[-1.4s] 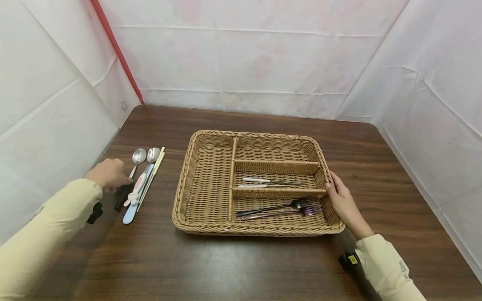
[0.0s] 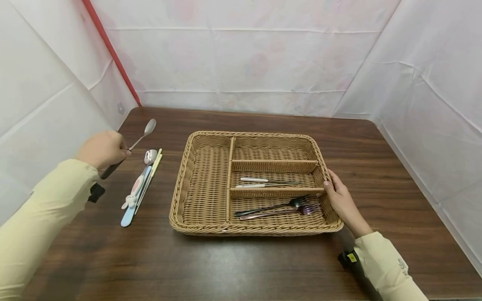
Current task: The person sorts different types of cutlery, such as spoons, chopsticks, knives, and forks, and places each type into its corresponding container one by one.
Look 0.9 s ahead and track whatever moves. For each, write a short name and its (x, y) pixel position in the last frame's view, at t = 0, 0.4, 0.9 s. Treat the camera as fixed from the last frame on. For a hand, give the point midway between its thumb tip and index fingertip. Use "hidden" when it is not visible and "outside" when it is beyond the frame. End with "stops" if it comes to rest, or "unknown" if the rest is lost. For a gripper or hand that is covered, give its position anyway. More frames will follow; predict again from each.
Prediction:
black-handled metal spoon: (130, 149) (156, 140) hidden
left hand: (119, 155) (144, 145) unknown

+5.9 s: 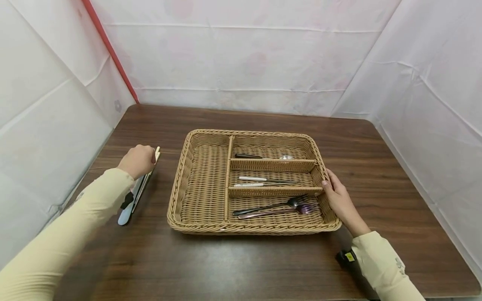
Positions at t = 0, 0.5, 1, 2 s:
yellow-handled chopstick: (146, 180) (145, 182) (147, 182) (171, 142)

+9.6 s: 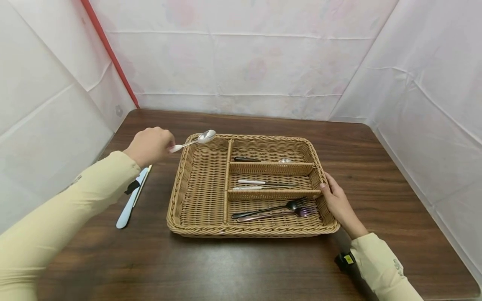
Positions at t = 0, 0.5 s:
spoon with pink bunny handle: (176, 148) (199, 145)
left hand: (162, 149) (185, 147)

